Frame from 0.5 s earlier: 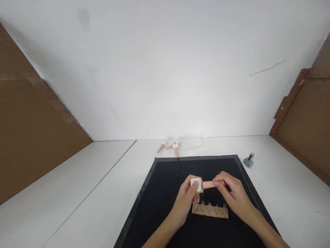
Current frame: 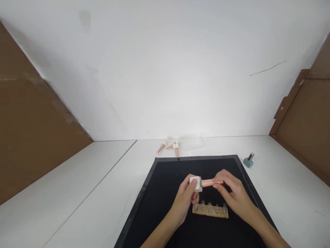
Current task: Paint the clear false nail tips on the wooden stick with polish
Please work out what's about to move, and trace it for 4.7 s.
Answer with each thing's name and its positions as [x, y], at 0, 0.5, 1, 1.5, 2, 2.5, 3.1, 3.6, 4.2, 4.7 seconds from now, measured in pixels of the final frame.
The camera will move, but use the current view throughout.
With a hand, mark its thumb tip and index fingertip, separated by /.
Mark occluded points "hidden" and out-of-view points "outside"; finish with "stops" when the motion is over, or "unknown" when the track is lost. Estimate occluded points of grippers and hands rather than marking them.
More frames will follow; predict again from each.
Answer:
white square nail polish bottle: [196, 184] [195, 183] [193, 183] [188, 182] [186, 186] stops
peach polish cap with brush: [210, 183] [213, 180] [216, 179] [217, 179] [218, 181] [222, 184] [219, 183] [228, 180] [239, 194] [234, 224]
wooden stick with clear nail tips: [210, 211] [210, 211] [210, 211] [210, 211] [210, 211] [210, 211] [209, 215] [216, 212] [203, 214] [195, 220]
left hand: [198, 177]/[200, 182] [196, 176]/[199, 181] [192, 176]/[197, 181] [191, 177]/[187, 187] [187, 182]/[185, 184] [186, 207]/[187, 204] [190, 228]/[193, 212] [206, 217]/[205, 205] [205, 184]/[210, 188] [211, 196]/[216, 209]
right hand: [216, 182]/[214, 187] [221, 179]/[219, 185] [223, 177]/[222, 178] [224, 178]/[222, 178] [226, 181]/[224, 179] [231, 183]/[230, 180] [227, 178]/[229, 184] [233, 173]/[233, 166] [227, 173]/[225, 177] [213, 209]/[208, 208]

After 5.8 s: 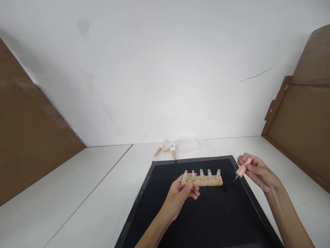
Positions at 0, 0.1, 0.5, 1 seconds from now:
peach polish cap with brush: [242, 169] [239, 163] [216, 169] [211, 169]
wooden stick with clear nail tips: [202, 180] [204, 183] [209, 196] [209, 197]
left hand: [194, 181]/[196, 176] [197, 184]/[198, 178] [198, 195]/[203, 190] [197, 195]/[204, 193]
right hand: [244, 163]/[242, 163] [243, 156]/[241, 158] [221, 161]/[218, 160] [215, 158]/[213, 158]

